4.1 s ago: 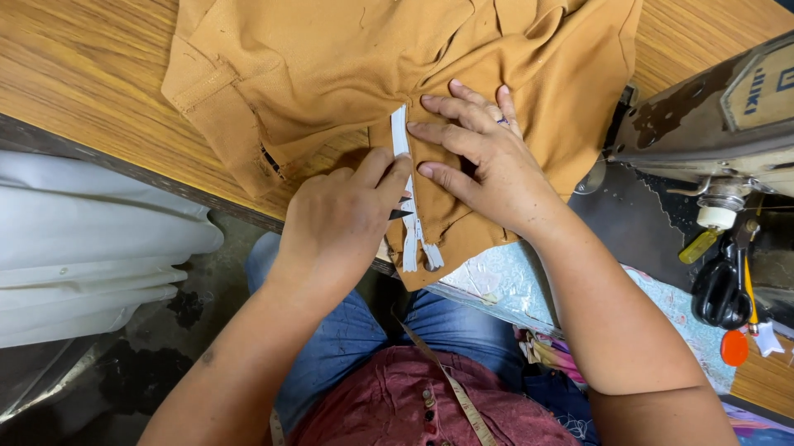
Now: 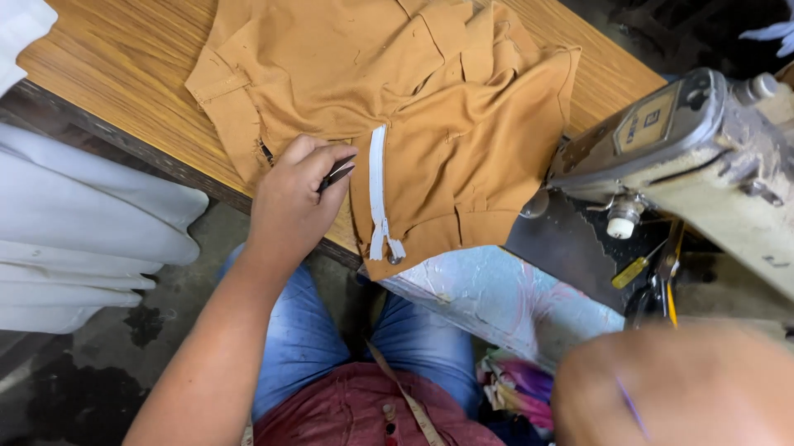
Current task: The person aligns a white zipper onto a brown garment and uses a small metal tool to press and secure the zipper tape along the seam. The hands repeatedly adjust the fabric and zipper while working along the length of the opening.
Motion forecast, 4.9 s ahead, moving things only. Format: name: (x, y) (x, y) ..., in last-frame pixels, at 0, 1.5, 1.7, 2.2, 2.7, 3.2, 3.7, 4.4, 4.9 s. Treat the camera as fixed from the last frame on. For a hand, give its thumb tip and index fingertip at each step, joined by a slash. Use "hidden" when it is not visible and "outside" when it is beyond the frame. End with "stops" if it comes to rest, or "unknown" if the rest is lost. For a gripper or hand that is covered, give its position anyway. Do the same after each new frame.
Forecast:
brown garment: (397, 105) (406, 109) (409, 112) (412, 102) (418, 97) (402, 104) (406, 103) (420, 92) (404, 86)
white zipper: (377, 198) (384, 186) (389, 206) (391, 198) (402, 199) (402, 200) (399, 195) (400, 190) (401, 204)
black metal thread snips: (335, 175) (340, 220) (374, 229) (372, 231) (341, 29) (243, 32) (362, 180) (395, 91) (382, 209)
left hand: (350, 170)/(354, 151) (325, 220)/(348, 186) (356, 216)/(376, 201) (353, 218)/(376, 204) (348, 41)/(328, 25) (261, 48)/(230, 23) (362, 183)/(366, 155) (375, 103)/(400, 72) (366, 214)/(399, 180)
right hand: outside (387, 184)/(393, 124) (388, 186)/(399, 119) (396, 133)/(398, 112) (393, 150)/(403, 106) (390, 153)/(411, 103) (400, 143)/(412, 110) (396, 153)/(415, 109) (403, 111)/(389, 111)

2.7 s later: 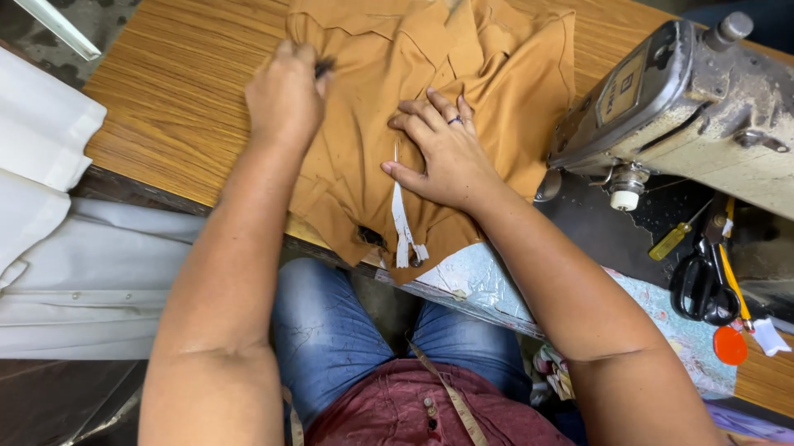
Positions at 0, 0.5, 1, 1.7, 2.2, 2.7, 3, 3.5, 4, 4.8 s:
brown garment: (403, 111) (389, 122) (389, 122) (400, 109) (385, 106) (393, 102) stops
black metal thread snips: (323, 67) (238, 93) (359, 202) (372, 116) (384, 225) (374, 171) (389, 191) (363, 150) (372, 148) (376, 145)
left hand: (331, 76)/(311, 66) (257, 102)/(225, 90) (360, 205)/(358, 179) (358, 130)/(372, 98) (371, 232)/(394, 196) (368, 166)/(385, 137) (377, 160)/(387, 165) (390, 153)/(359, 146) (374, 160)/(353, 154) (376, 155)/(357, 154)
right hand: (386, 168)/(390, 124) (383, 171)/(397, 119) (392, 159)/(400, 125) (391, 169)/(402, 124) (392, 128)/(379, 131) (390, 109)/(405, 129) (405, 105)/(392, 111) (402, 113)/(387, 111) stops

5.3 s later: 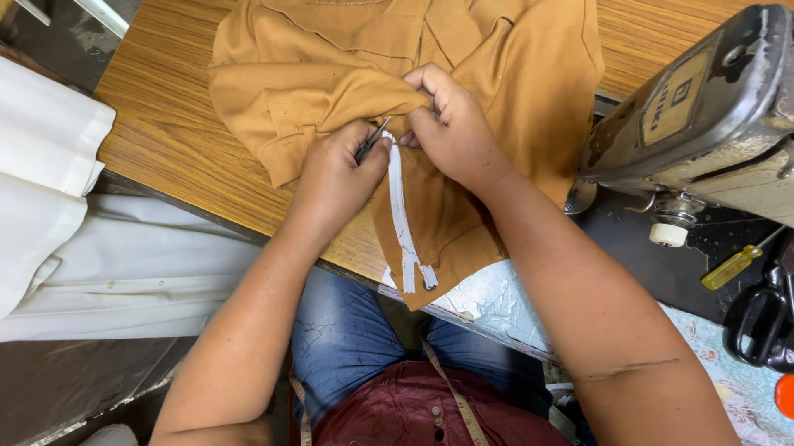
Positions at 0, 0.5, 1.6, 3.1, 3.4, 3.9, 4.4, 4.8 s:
brown garment: (403, 89) (401, 87) (397, 90) (402, 105) (402, 104) (404, 113) (403, 112) (402, 119)
white zipper: (398, 213) (396, 207) (392, 212) (396, 221) (397, 220) (399, 222) (405, 235) (410, 245)
black metal thread snips: (371, 141) (360, 139) (353, 128) (349, 212) (374, 202) (389, 197) (401, 204) (409, 218)
left hand: (386, 142)/(364, 163) (376, 135)/(363, 160) (371, 137)/(371, 145) (373, 212)/(360, 174) (364, 208)/(357, 195) (369, 191)/(374, 181) (377, 213)/(378, 204) (373, 213)/(384, 206)
right hand: (421, 113)/(397, 100) (392, 110)/(408, 78) (390, 119)/(393, 88) (386, 174)/(365, 106) (385, 176)/(369, 105) (404, 155)/(377, 93) (400, 150)/(373, 91) (378, 155)/(373, 90)

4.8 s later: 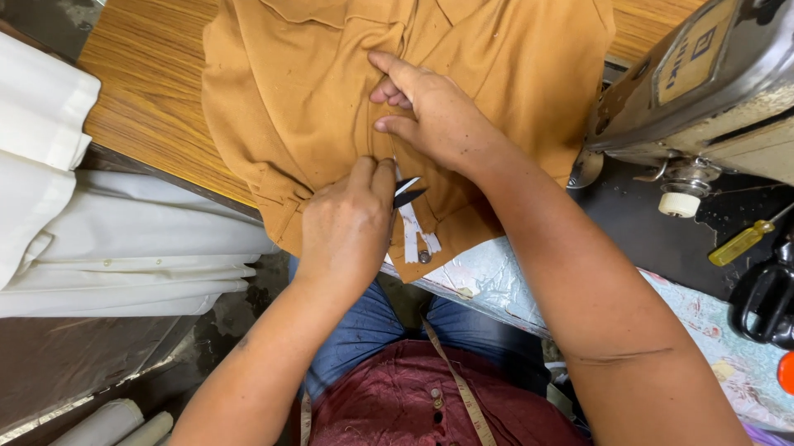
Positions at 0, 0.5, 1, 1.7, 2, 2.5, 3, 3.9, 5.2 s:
brown garment: (399, 87) (418, 70) (422, 64) (429, 46) (427, 45) (422, 44) (434, 46) (438, 43) (432, 63)
white zipper: (408, 221) (401, 157) (408, 174) (409, 170) (401, 157) (402, 163) (401, 159) (401, 161) (410, 195)
black metal thread snips: (407, 192) (388, 183) (404, 199) (394, 194) (338, 179) (293, 138) (356, 93) (363, 88) (425, 158)
left hand: (369, 187)/(381, 179) (374, 200)/(375, 143) (376, 178)/(398, 165) (367, 198)/(391, 173) (343, 172)/(343, 152) (309, 137)/(312, 112) (375, 100)/(352, 106) (360, 96)/(346, 90) (395, 143)/(399, 155)
right hand: (375, 127)/(369, 56) (400, 74)/(409, 9) (400, 75)/(409, 13) (425, 82)/(417, 71) (402, 82)/(388, 86) (397, 90)/(394, 95) (405, 95)/(396, 79) (404, 81)/(403, 86) (423, 84)/(406, 84)

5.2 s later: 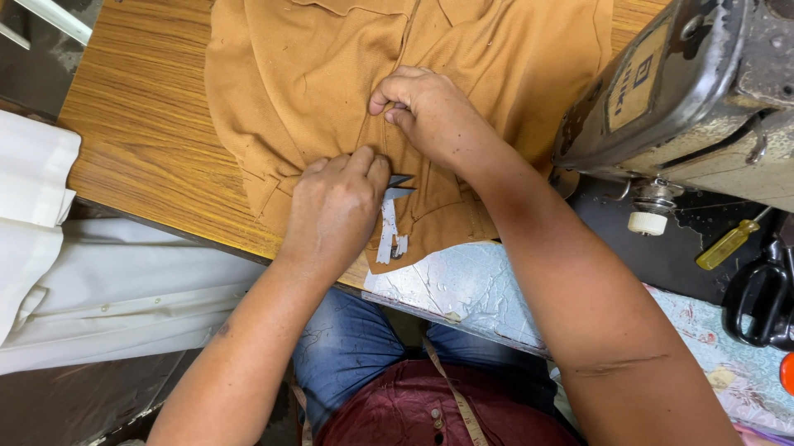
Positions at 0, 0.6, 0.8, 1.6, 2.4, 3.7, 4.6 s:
brown garment: (397, 93) (390, 93) (390, 92) (397, 87) (397, 83) (388, 75) (398, 74)
white zipper: (388, 223) (388, 227) (388, 227) (390, 207) (390, 206) (384, 192) (384, 191)
black metal thread snips: (398, 186) (395, 195) (396, 196) (364, 116) (303, 64) (335, 90) (374, 104)
left hand: (368, 174)/(372, 185) (365, 184)/(374, 190) (367, 188)/(376, 186) (368, 123)/(364, 118) (317, 57)/(313, 69) (365, 89)/(357, 75) (382, 114)/(358, 102)
right hand: (393, 111)/(375, 114) (396, 97)/(384, 91) (396, 104)/(382, 110) (377, 152)/(377, 93) (379, 151)/(379, 95) (382, 93)/(384, 99) (391, 81)/(397, 92)

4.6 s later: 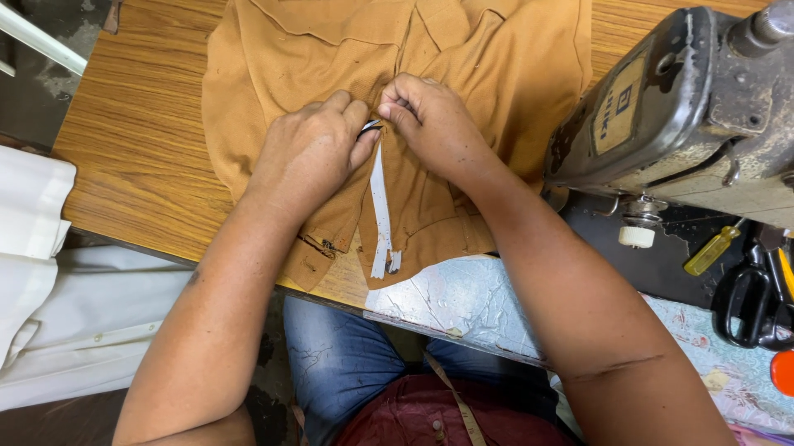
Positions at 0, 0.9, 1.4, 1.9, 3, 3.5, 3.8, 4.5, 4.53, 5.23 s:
brown garment: (391, 99) (382, 107) (387, 108) (386, 114) (351, 156) (352, 156) (348, 152) (352, 168) (351, 170) (375, 150)
white zipper: (381, 211) (379, 210) (380, 224) (385, 227) (361, 289) (369, 300) (368, 278) (365, 269) (364, 267) (371, 221)
black metal thread snips: (368, 128) (356, 206) (381, 191) (376, 195) (354, 256) (364, 269) (303, 193) (337, 284) (335, 286) (337, 251)
left hand: (376, 137)/(353, 126) (342, 220)/(338, 199) (356, 184)/(357, 194) (365, 203)/(376, 179) (340, 257)/(341, 246) (346, 263)/(349, 260) (307, 200)/(312, 171) (343, 293)/(316, 256) (338, 292)/(313, 257) (348, 250)/(333, 219)
right hand: (384, 106)/(390, 116) (384, 161)/(375, 133) (368, 174)/(364, 134) (374, 187)/(364, 131) (361, 192)/(340, 167) (362, 223)/(351, 191) (368, 223)/(355, 192) (370, 218)/(360, 185) (369, 214)/(360, 182) (372, 205)/(383, 143)

